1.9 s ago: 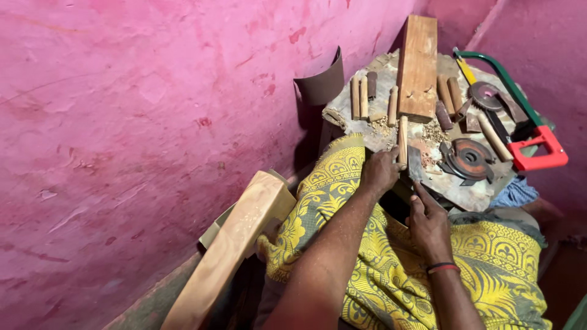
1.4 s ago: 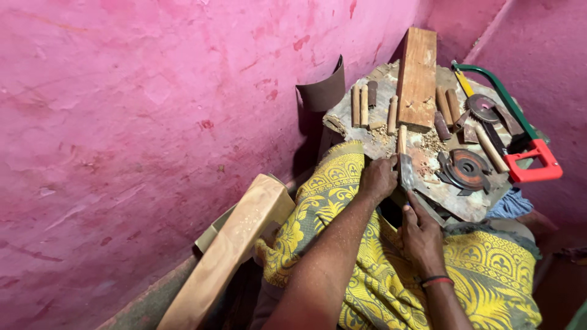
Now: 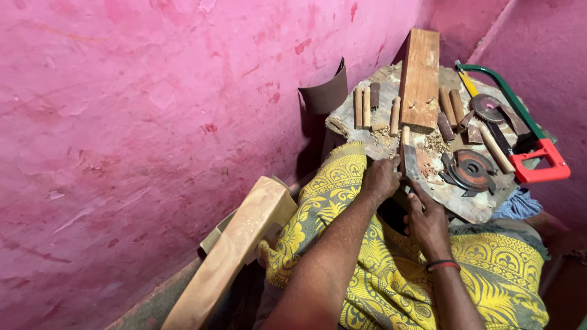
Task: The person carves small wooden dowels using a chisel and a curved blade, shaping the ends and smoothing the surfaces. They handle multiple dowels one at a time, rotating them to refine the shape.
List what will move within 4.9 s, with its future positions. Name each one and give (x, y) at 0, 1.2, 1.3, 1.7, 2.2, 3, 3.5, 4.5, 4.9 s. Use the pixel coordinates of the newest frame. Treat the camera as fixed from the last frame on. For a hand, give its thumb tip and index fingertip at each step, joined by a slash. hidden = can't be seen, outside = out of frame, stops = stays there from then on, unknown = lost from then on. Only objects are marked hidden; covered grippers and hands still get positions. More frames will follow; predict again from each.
wide chisel with wooden handle: (415, 186) (416, 185) (416, 183) (418, 181) (417, 178) (418, 178) (419, 173) (438, 173) (442, 169)
left hand: (402, 176)/(398, 158) (405, 172)/(401, 156) (406, 174)/(402, 157) (405, 173)/(400, 155) (405, 173)/(401, 156) (408, 172)/(402, 154) (408, 173)/(400, 155) (419, 172)/(397, 161) (412, 163)/(394, 164)
right hand: (410, 195)/(413, 181) (411, 189)/(413, 175) (411, 188)/(413, 173) (412, 186)/(414, 172) (413, 186)/(415, 173) (415, 181)/(418, 168) (416, 179)/(420, 165) (432, 181)/(444, 169) (432, 179)/(428, 185)

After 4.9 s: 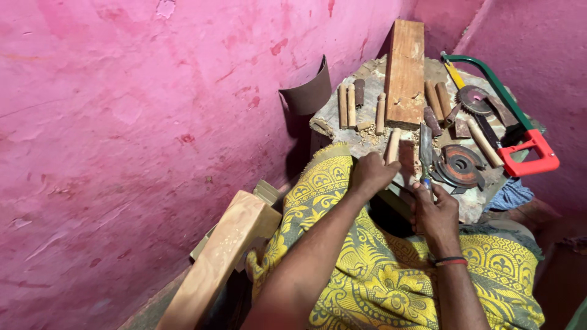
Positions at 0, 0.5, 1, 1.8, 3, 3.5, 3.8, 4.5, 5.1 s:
light wooden dowel: (393, 150) (413, 126) (412, 99) (398, 69) (409, 47) (428, 59) (430, 64) (437, 65) (435, 70)
wide chisel with wooden handle: (427, 174) (450, 174) (452, 130) (432, 130) (498, 56) (520, 34) (511, 45) (510, 63) (509, 66)
left hand: (398, 167)/(380, 168) (402, 146)/(409, 145) (399, 107)/(405, 114) (408, 83)/(403, 88) (421, 45)/(425, 61) (430, 46)/(441, 55) (430, 53)/(442, 53) (442, 52)/(449, 49) (444, 51)/(450, 53)
right hand: (417, 185)/(413, 190) (456, 149)/(449, 144) (461, 94)/(440, 100) (418, 100)/(414, 116) (464, 52)/(458, 47) (485, 33)/(482, 31) (478, 40)/(476, 40) (474, 56)/(472, 53) (469, 54)/(468, 50)

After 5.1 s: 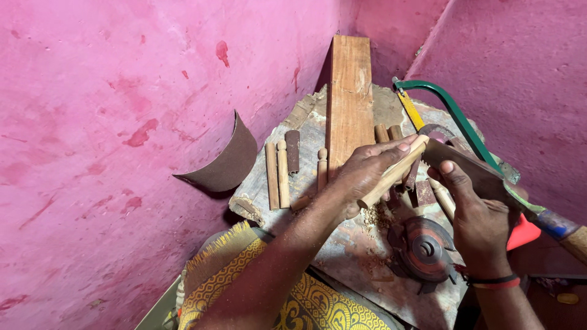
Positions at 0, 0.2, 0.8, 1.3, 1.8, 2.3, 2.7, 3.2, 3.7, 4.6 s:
light wooden dowel: (394, 171) (395, 171) (398, 173) (398, 166) (392, 162) (401, 169) (397, 167) (394, 172) (406, 167) (403, 168)
wide chisel with wooden handle: (523, 204) (508, 210) (529, 194) (501, 216) (468, 238) (511, 201) (498, 218) (476, 231) (529, 193) (493, 214)
left hand: (407, 148)/(417, 141) (409, 148)/(416, 139) (414, 149)/(425, 145) (408, 144)/(416, 137) (402, 139)/(408, 133) (412, 144)/(423, 149) (404, 147)/(412, 151) (407, 147)/(414, 147) (413, 150)/(419, 166) (410, 150)/(415, 160)
right hand: (450, 167)/(447, 152) (439, 175)/(438, 159) (456, 167)/(453, 153) (426, 192)/(428, 175) (401, 201)/(402, 184) (446, 171)/(449, 158) (424, 192)/(423, 175) (410, 198)/(413, 185) (459, 163)/(463, 154) (429, 182)/(433, 167)

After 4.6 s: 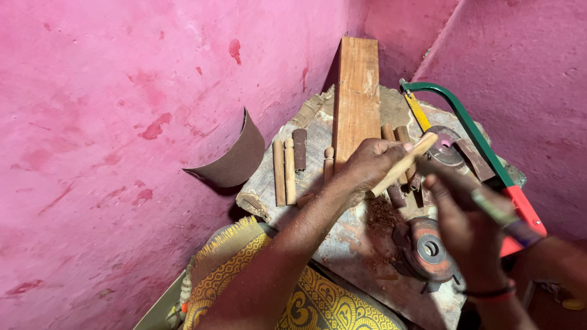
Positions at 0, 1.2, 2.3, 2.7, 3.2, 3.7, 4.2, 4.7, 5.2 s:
light wooden dowel: (404, 165) (407, 167) (398, 162) (404, 165) (396, 162) (401, 170) (402, 168) (394, 174) (401, 172)
wide chisel with wooden handle: (495, 212) (520, 208) (471, 228) (520, 201) (448, 243) (501, 211) (512, 217) (474, 231) (499, 214)
left hand: (411, 146)/(416, 157) (414, 146)/(421, 165) (402, 144)/(408, 150) (416, 142)/(425, 146) (405, 143)/(407, 146) (408, 149)/(419, 148) stops
right hand: (429, 179)/(434, 164) (446, 177)/(448, 164) (410, 191)/(415, 176) (446, 173)/(448, 163) (388, 206)/(389, 192) (435, 179)/(439, 164) (437, 186)/(438, 169) (416, 192)/(421, 179) (436, 180)/(437, 163)

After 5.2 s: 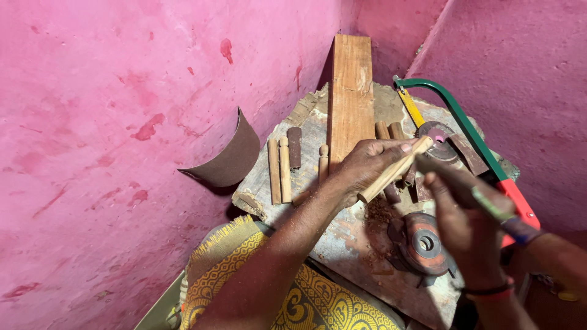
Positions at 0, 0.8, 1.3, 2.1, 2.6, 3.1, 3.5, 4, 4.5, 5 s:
light wooden dowel: (396, 170) (393, 164) (396, 170) (393, 170) (389, 170) (384, 162) (392, 166) (390, 165) (385, 164) (393, 166)
wide chisel with wooden handle: (492, 208) (470, 221) (507, 195) (499, 198) (480, 210) (436, 243) (491, 198) (482, 206) (449, 236) (488, 205)
left hand: (406, 149)/(416, 147) (399, 143)/(403, 145) (408, 147)/(419, 150) (405, 147)/(417, 146) (397, 149)/(403, 147) (394, 140)/(398, 138) (399, 145)/(409, 146) (396, 142)/(405, 143) (392, 140)/(396, 141) (400, 143)/(408, 142)
right hand: (429, 176)/(430, 160) (409, 189)/(412, 174) (437, 168)/(441, 155) (432, 174)/(433, 159) (415, 188)/(417, 174) (377, 209)/(379, 198) (428, 172)/(429, 156) (413, 185)/(415, 170) (388, 206)/(390, 190) (419, 181)/(420, 166)

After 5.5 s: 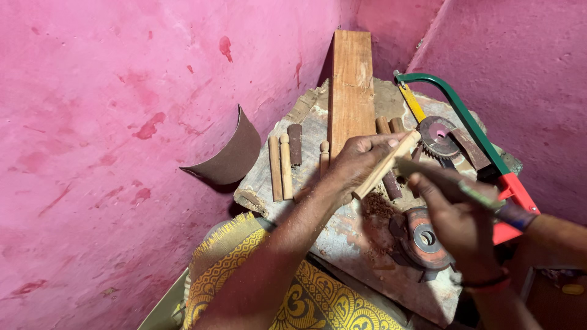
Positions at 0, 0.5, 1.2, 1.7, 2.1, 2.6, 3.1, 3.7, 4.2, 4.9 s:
wide chisel with wooden handle: (482, 199) (442, 229) (438, 234) (479, 202) (470, 213) (450, 230) (483, 200) (497, 198) (451, 226) (441, 233)
left hand: (394, 143)/(405, 136) (385, 138)/(394, 129) (392, 138)/(399, 129) (396, 140)/(405, 145) (397, 142)/(399, 149) (388, 134)/(395, 147) (398, 142)/(401, 158) (400, 146)/(406, 153) (390, 143)/(391, 152) (383, 143)/(384, 150)
right hand: (415, 179)/(417, 164) (381, 204)/(384, 189) (381, 203)/(381, 189) (415, 180)/(417, 165) (404, 190)/(406, 174) (384, 199)/(386, 184) (417, 174)/(418, 154) (427, 173)/(426, 158) (387, 203)/(387, 189) (377, 207)/(377, 193)

